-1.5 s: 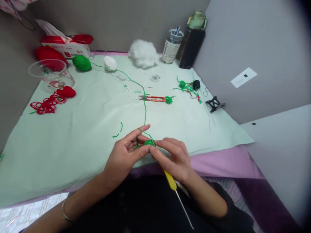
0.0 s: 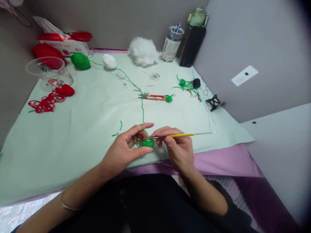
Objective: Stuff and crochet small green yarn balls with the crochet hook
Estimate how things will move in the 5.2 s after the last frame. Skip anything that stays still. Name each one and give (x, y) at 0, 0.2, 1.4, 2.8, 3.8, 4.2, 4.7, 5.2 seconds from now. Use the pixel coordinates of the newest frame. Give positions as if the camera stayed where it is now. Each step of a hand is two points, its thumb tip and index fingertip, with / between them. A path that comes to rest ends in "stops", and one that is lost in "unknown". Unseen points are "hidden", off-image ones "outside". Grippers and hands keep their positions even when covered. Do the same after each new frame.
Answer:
yellow-handled crochet hook: (181, 135) (179, 129) (181, 129) (189, 171) (193, 139) (183, 130) (179, 128) (184, 140)
small green crocheted ball: (148, 143) (148, 143) (146, 143) (151, 136) (147, 141) (142, 147) (142, 145) (150, 141)
left hand: (153, 148)/(153, 125) (154, 149)/(154, 126) (151, 145)/(153, 129) (152, 145)/(155, 125) (151, 137)/(151, 117) (145, 135)/(156, 129) (144, 135)/(155, 129) (150, 144)/(153, 122)
right hand: (163, 137)/(158, 136) (168, 133)/(162, 134) (166, 133)/(157, 136) (157, 150)/(151, 145) (174, 137)/(170, 135) (173, 131)/(166, 133) (171, 129)/(165, 130) (164, 139)/(157, 135)

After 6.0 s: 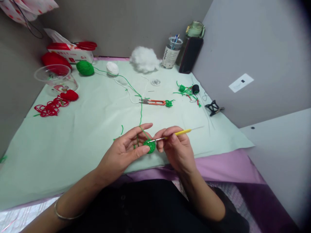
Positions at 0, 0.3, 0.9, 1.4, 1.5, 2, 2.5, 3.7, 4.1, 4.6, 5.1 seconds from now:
yellow-handled crochet hook: (178, 133) (186, 133) (187, 146) (181, 173) (179, 178) (193, 149) (181, 134) (178, 138) (177, 153) (183, 125) (181, 125)
small green crocheted ball: (150, 146) (149, 147) (146, 144) (150, 147) (150, 148) (144, 148) (143, 149) (145, 146) (150, 144) (153, 129) (152, 134)
left hand: (152, 145)/(153, 125) (152, 146)/(153, 127) (153, 146)/(151, 129) (154, 146)/(152, 127) (154, 146)/(155, 129) (150, 145)/(151, 127) (146, 144)/(153, 133) (152, 149)/(152, 130) (156, 146)/(150, 121) (150, 122)/(155, 114) (156, 134)/(153, 114)
right hand: (170, 134)/(164, 136) (175, 135)/(166, 138) (166, 145)/(157, 145) unknown

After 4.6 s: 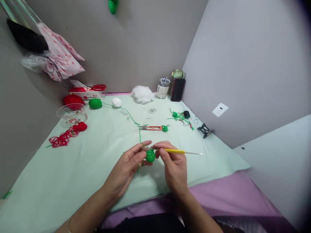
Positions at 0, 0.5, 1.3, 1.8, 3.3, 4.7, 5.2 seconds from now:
yellow-handled crochet hook: (173, 151) (172, 152) (171, 151) (172, 154) (184, 160) (160, 183) (181, 153)
small green crocheted ball: (150, 155) (150, 160) (147, 157) (146, 158) (149, 160) (148, 165) (145, 167)
left hand: (147, 150)/(152, 142) (153, 160)/(150, 142) (154, 156)/(150, 138) (153, 161)/(147, 137) (149, 156)/(150, 140) (151, 153)/(151, 143) (149, 156)/(150, 144)
right hand: (159, 148)/(154, 147) (157, 149)/(153, 150) (156, 148)/(151, 148) (157, 151)/(151, 149) (165, 156)/(160, 153) (153, 163)/(145, 156) (169, 153)/(164, 152)

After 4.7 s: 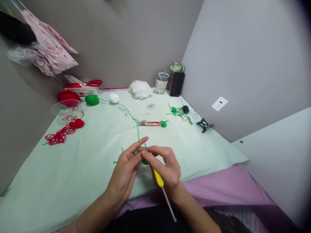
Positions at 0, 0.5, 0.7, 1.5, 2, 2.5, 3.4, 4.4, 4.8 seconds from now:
yellow-handled crochet hook: (158, 177) (179, 147) (172, 159) (171, 169) (173, 153) (175, 150) (170, 151) (156, 176) (168, 149)
small green crocheted ball: (146, 160) (143, 162) (147, 161) (149, 166) (146, 165) (146, 164) (142, 167) (140, 168) (143, 164)
left hand: (149, 148)/(149, 138) (147, 151)/(148, 139) (150, 152)/(146, 136) (149, 152)/(149, 139) (151, 153)/(149, 140) (149, 152)/(146, 138) (150, 152)/(145, 137) (147, 149)/(147, 140) (150, 150)/(148, 148)
right hand: (151, 158)/(143, 151) (167, 147)/(162, 147) (156, 154)/(149, 148) (156, 156)/(148, 151) (155, 152)/(147, 151) (162, 148)/(155, 149) (155, 150)/(147, 150) (150, 158)/(141, 153) (153, 147)/(148, 148)

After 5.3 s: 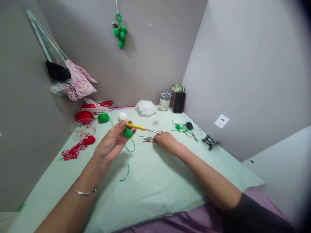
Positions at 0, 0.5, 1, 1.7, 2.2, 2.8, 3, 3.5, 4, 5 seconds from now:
yellow-handled crochet hook: (136, 127) (129, 141) (134, 153) (142, 155) (139, 147) (151, 135) (167, 125) hidden hidden hidden
small green crocheted ball: (128, 133) (121, 137) (129, 147) (131, 150) (128, 143) (136, 153) (135, 153) (136, 156) (134, 147) (151, 149)
orange thread snips: (152, 140) (149, 135) (144, 147) (141, 160) (140, 159) (143, 155) (143, 155) (143, 155) (143, 155) hidden
left hand: (127, 121)/(126, 123) (122, 126)/(122, 130) (129, 133)/(130, 140) (138, 136)/(137, 142) (133, 132)/(133, 135) (145, 143)/(143, 146) (145, 143)/(144, 146) (144, 145)/(144, 145) (141, 146)/(139, 146) (150, 148)/(152, 143)
right hand: (158, 139)/(156, 141) (154, 134)/(150, 139) (143, 149)/(142, 151) (141, 159)/(143, 163) (141, 156)/(143, 158) (149, 135)/(150, 139) (161, 124)/(162, 127) (144, 147)/(142, 142) (143, 154)/(145, 157) (152, 137)/(154, 141)

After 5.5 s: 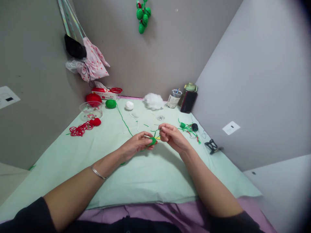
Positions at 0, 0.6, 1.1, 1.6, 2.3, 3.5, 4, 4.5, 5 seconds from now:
small green crocheted ball: (153, 141) (149, 136) (150, 135) (153, 135) (151, 136) (151, 137) (152, 138) (152, 135) (150, 138)
left hand: (154, 141)/(153, 138) (151, 133)/(153, 138) (154, 136)/(156, 135) (152, 135)/(156, 140) (150, 132)/(154, 137) (150, 133)/(154, 140) (151, 134)/(154, 142) (153, 141)/(152, 132) (152, 141)/(154, 135)
right hand: (162, 127)/(161, 129) (151, 137)/(147, 128) (149, 139)/(146, 132) (149, 138)/(151, 137) (152, 139)/(146, 134) (149, 141)/(146, 137) (149, 143)/(147, 137) (152, 135)/(149, 139) (152, 137)/(150, 139)

